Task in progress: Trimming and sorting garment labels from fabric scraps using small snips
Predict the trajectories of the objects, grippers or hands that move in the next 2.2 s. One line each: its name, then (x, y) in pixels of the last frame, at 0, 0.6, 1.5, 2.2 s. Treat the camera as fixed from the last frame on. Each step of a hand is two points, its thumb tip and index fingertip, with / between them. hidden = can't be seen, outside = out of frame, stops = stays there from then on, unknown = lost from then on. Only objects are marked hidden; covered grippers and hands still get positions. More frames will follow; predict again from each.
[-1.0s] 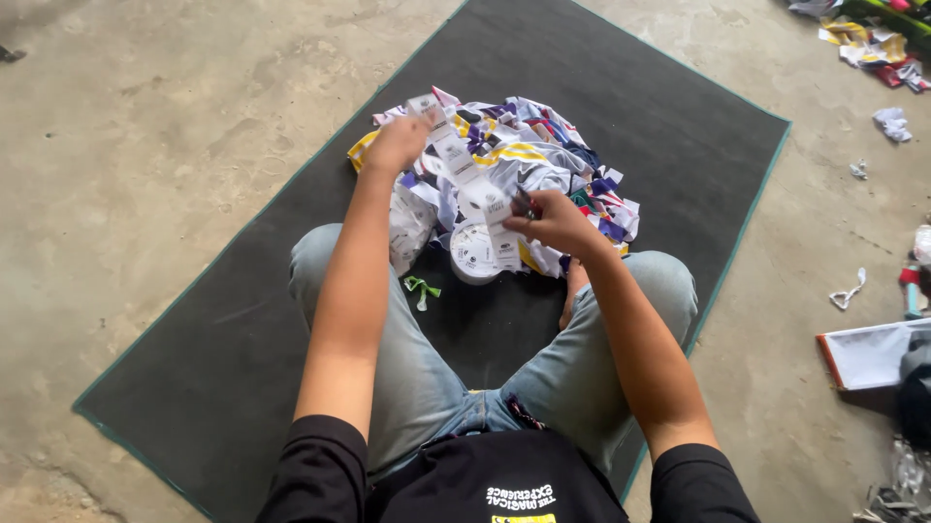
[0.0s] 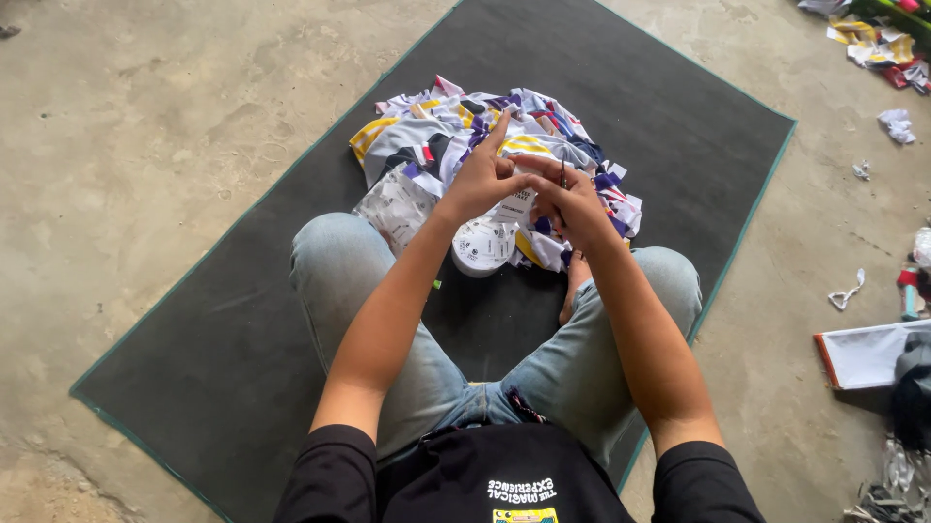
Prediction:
white printed label strip: (512, 202) (534, 191) (489, 216) (501, 185)
small black snips: (563, 179) (614, 146) (607, 148) (538, 189)
left hand: (533, 180)/(509, 114) (513, 233)/(527, 159) (504, 187)/(511, 178) (493, 146)/(499, 142)
right hand: (537, 182)/(525, 159) (581, 148)/(566, 129) (576, 151)/(575, 136) (513, 210)/(519, 210)

